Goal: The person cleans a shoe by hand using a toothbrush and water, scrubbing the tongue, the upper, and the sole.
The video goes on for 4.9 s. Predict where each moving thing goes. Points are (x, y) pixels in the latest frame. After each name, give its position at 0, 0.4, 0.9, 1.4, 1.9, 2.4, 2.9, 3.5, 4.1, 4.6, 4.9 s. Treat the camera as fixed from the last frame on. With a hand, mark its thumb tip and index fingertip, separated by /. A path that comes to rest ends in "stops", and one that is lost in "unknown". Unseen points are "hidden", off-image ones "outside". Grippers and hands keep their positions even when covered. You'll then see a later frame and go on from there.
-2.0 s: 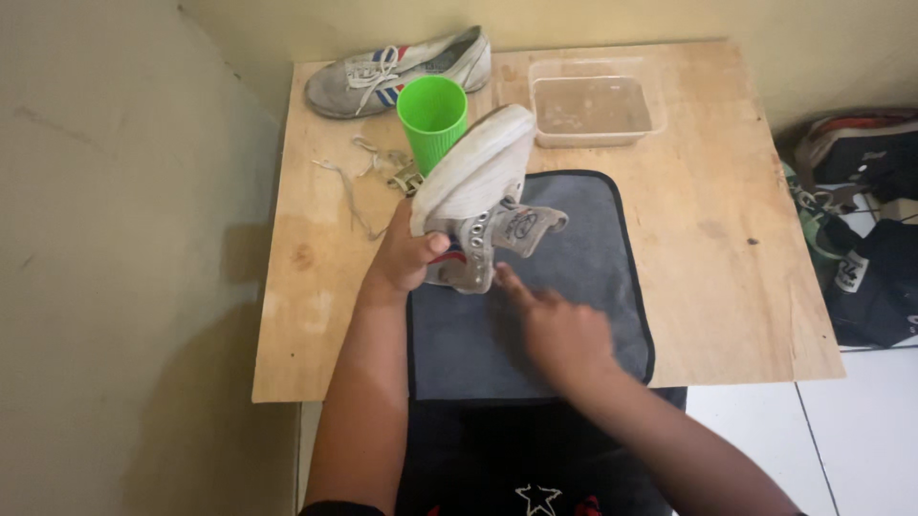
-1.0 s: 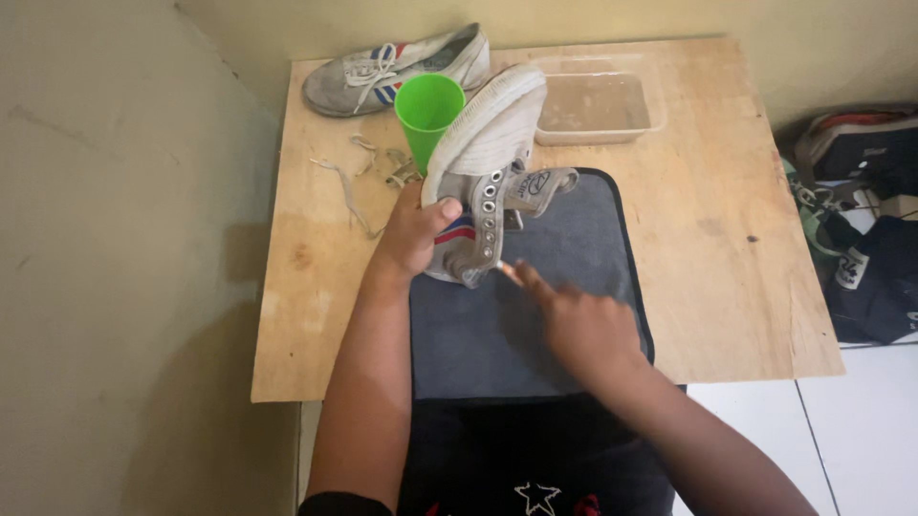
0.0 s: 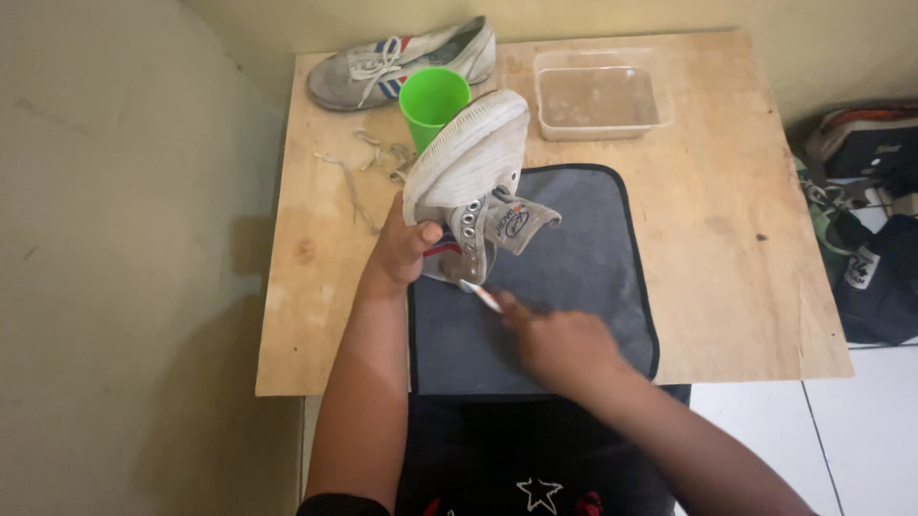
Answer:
white and orange toothbrush: (492, 302) (494, 303) (498, 301) (489, 300) (514, 284) (518, 309) (510, 312) (489, 297) (496, 294) (509, 291) (501, 294)
left hand: (464, 222)/(466, 152) (444, 239)/(451, 163) (439, 251)/(446, 171) (449, 233)/(450, 164) (458, 234)/(453, 166) (437, 234)/(461, 174) (459, 229)/(459, 166) (451, 232)/(464, 166) (466, 228)/(470, 166) (450, 235)/(456, 170) (468, 230)/(469, 169)
right hand: (523, 331)/(505, 305) (511, 322)/(502, 305) (509, 317)/(507, 303) (515, 323)/(493, 295) (541, 312)/(526, 287) (558, 353)/(534, 306) (537, 348)/(518, 315) (511, 322)/(499, 299) (518, 320)/(507, 293) (537, 313)/(525, 294) (528, 320)/(517, 296)

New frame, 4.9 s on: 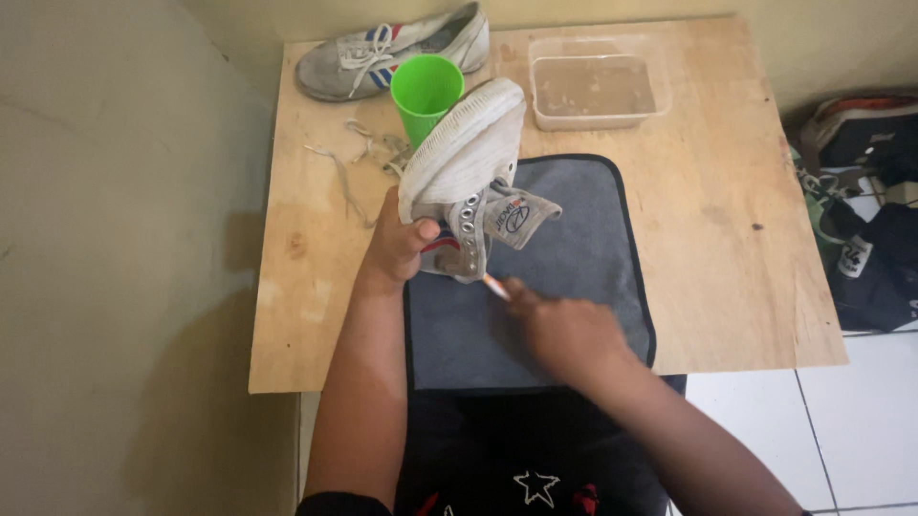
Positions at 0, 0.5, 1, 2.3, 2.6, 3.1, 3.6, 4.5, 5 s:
unlaced grey-white sneaker: (463, 181) (466, 181) (468, 180) (484, 171) (489, 174) (476, 179) (454, 188) (404, 207) (413, 205)
white and orange toothbrush: (498, 288) (504, 269) (486, 290) (515, 281) (512, 297) (502, 273) (485, 286) stops
left hand: (464, 223)/(465, 161) (460, 219)/(466, 162) (471, 215)/(469, 158) (480, 203)/(475, 200) (481, 204)/(482, 198) (483, 209)/(475, 181) (443, 232)/(448, 149) (391, 239)/(403, 191) (403, 239)/(411, 182)
right hand: (526, 314)/(514, 290) (532, 291)/(530, 278) (509, 313)/(497, 286) (556, 319)/(527, 281) (552, 340)/(524, 305) (539, 312)/(510, 268) (511, 320)/(492, 287) (530, 330)/(496, 293) (532, 314)/(496, 284)

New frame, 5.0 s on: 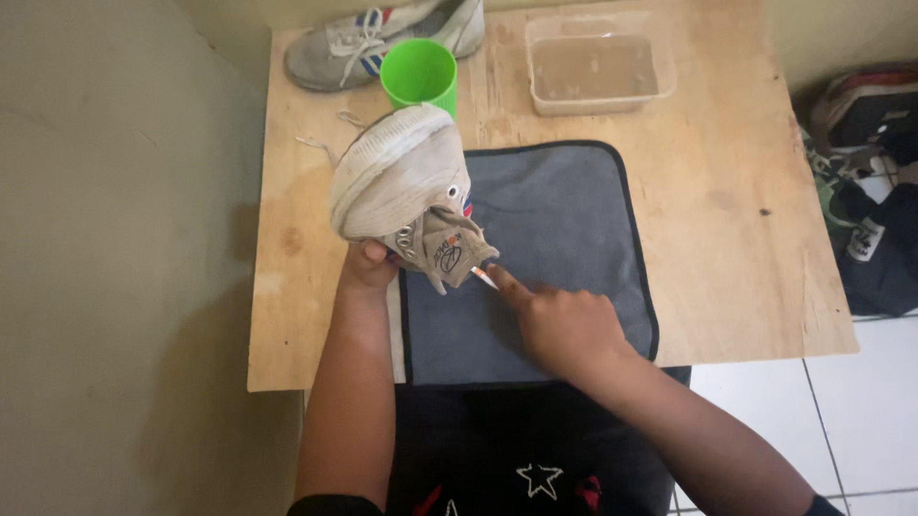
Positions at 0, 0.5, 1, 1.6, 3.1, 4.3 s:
unlaced grey-white sneaker: (409, 196) (459, 167) (472, 155) (451, 161) (462, 162) (525, 201)
white and orange toothbrush: (488, 280) (489, 279) (500, 261) (494, 280) (515, 263) hidden
left hand: (399, 232)/(407, 172) (458, 211)/(455, 130) (464, 180)/(473, 145) (439, 203)/(438, 128) (473, 192)/(454, 138) (502, 224)/(507, 182)
right hand: (531, 307)/(494, 276) (533, 304)/(497, 276) (543, 294)/(512, 264) (532, 323)/(503, 286) (541, 294)/(521, 256) (534, 303)/(520, 288)

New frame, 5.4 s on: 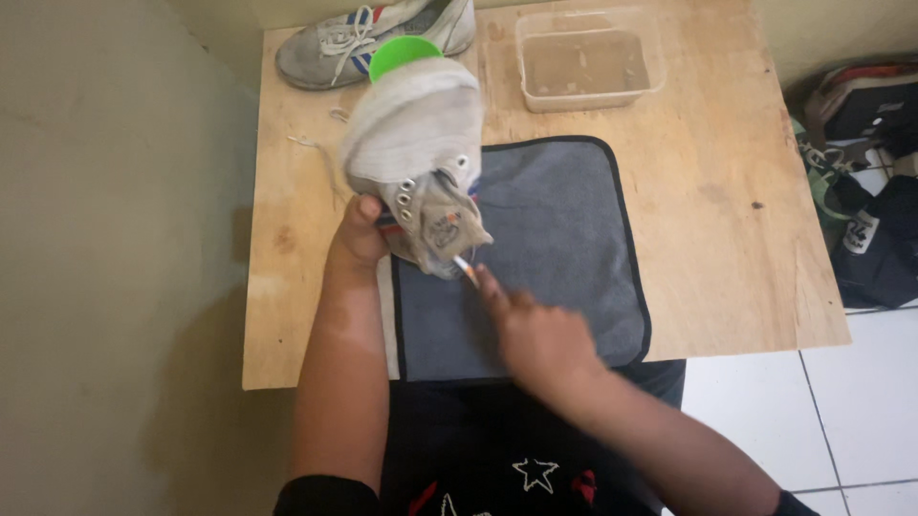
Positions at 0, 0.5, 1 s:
left hand: (388, 193)/(419, 164) (381, 192)/(417, 165) (396, 194)/(414, 144)
right hand: (516, 321)/(480, 276) (509, 335)/(475, 297) (513, 310)/(486, 264)

